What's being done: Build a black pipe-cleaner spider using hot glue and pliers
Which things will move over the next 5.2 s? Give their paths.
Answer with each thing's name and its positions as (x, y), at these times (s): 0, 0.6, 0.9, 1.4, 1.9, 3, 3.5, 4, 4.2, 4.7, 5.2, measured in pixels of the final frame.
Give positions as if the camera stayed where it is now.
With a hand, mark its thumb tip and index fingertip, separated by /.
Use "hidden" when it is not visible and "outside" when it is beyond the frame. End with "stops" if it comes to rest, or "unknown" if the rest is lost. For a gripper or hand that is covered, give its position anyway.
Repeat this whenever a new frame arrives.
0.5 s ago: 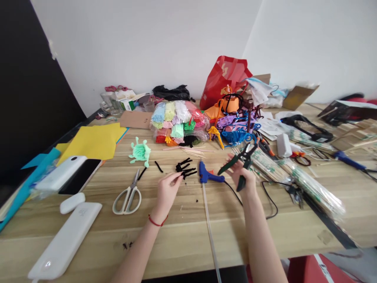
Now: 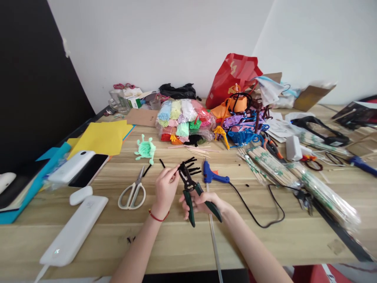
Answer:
black pipe-cleaner spider: (190, 167) (190, 167) (190, 167) (190, 167) (190, 167) (200, 164) stops
green-handled pliers: (192, 189) (240, 167) (241, 173) stops
short black pipe-cleaner piece: (178, 169) (179, 172) (190, 179) (193, 180) (192, 179) hidden hidden hidden hidden hidden hidden
left hand: (178, 173)/(181, 167) (181, 173)/(182, 171) (189, 178)/(190, 179) (191, 180)/(192, 183) (188, 178)/(191, 177) (195, 168)/(192, 162) (197, 169)/(193, 164) (198, 170)/(195, 164) (199, 170)/(195, 165) (198, 170)/(194, 167) (194, 167)/(192, 167)
right hand: (198, 202)/(184, 203) (234, 174)/(246, 165) (222, 172)/(226, 166) (193, 181)/(194, 180) (194, 181)/(193, 183) (205, 174)/(204, 174) (205, 175)/(204, 175) (206, 175)/(205, 177) (205, 176)/(205, 178) (205, 177)/(203, 177) (203, 178)/(200, 175)

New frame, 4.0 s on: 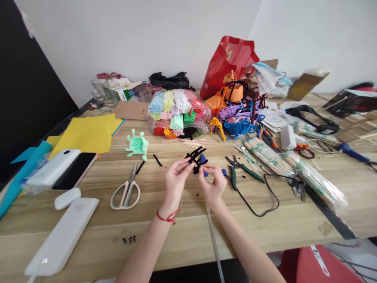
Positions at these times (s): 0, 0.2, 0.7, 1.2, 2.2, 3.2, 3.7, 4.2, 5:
black pipe-cleaner spider: (196, 159) (196, 158) (197, 157) (195, 157) (193, 159) (197, 160) (197, 160) (197, 159) (193, 168)
left hand: (194, 165)/(190, 159) (195, 166)/(190, 160) (194, 165)/(189, 162) (189, 163)/(187, 162) (190, 163)/(186, 162) (192, 169)/(191, 156) (193, 171)/(190, 157) (193, 170)/(189, 155) (186, 164)/(187, 159)
right hand: (202, 170)/(201, 172) (201, 171)/(202, 173) (201, 172)/(200, 172) (200, 173)/(196, 170) (198, 166)/(195, 167) (196, 169)/(194, 168) (196, 170)/(196, 168) (197, 169)/(197, 166) (211, 161)/(213, 159)

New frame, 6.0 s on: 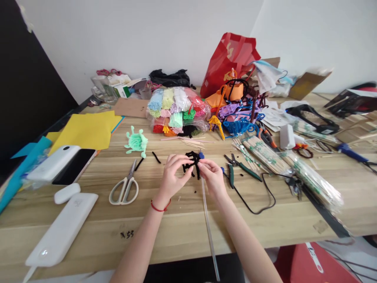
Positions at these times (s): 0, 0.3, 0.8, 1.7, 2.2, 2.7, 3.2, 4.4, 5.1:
left hand: (191, 167)/(194, 165) (192, 167)/(194, 165) (192, 167)/(194, 166) (192, 169)/(193, 165) (190, 168)/(193, 164) (188, 167)/(192, 164) (194, 167)/(193, 167) (190, 166)/(191, 164) (185, 163)/(189, 157)

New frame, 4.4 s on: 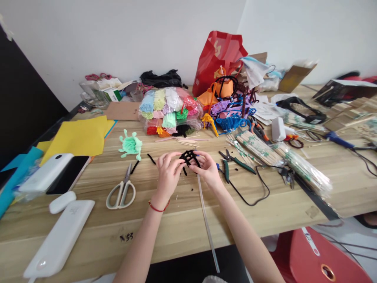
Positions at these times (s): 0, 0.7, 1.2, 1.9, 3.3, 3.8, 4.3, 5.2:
black pipe-cleaner spider: (188, 159) (190, 166) (191, 165) (192, 167) (191, 161) (186, 163) (186, 171) (185, 171)
left hand: (184, 164)/(185, 163) (178, 162)/(183, 156) (188, 173)/(188, 161) (189, 171)/(188, 165) (186, 164)/(184, 163) (180, 162)/(178, 160) stops
right hand: (190, 168)/(195, 153) (195, 163)/(196, 156) (197, 162)/(195, 156) (198, 158)/(195, 160) (195, 163)/(200, 158) (199, 157)/(198, 155) (192, 168)/(190, 164) (192, 170)/(192, 168)

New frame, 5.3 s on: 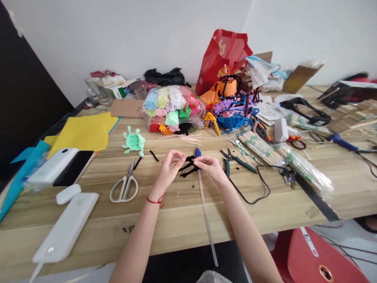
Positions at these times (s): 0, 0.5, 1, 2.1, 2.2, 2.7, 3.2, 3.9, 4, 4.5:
black pipe-cleaner spider: (190, 165) (191, 161) (191, 160) (189, 161) (189, 161) (189, 163) (188, 164) (186, 157) (187, 157) (191, 156)
left hand: (185, 160)/(185, 158) (190, 162)/(191, 161) (192, 163)/(189, 160) (187, 160)/(185, 157) (186, 159)/(184, 155) (187, 160)/(185, 158) (185, 160)/(182, 158) (179, 156)/(176, 156) (180, 156)/(177, 156) (185, 158)/(181, 158)
right hand: (195, 164)/(194, 162) (195, 164)/(195, 159) (194, 165)/(195, 153) (192, 168)/(194, 155) (192, 167)/(193, 155) (191, 168)/(191, 156) (193, 163)/(192, 156) (195, 159)/(197, 155) (194, 160)/(196, 155) (191, 164)/(199, 155)

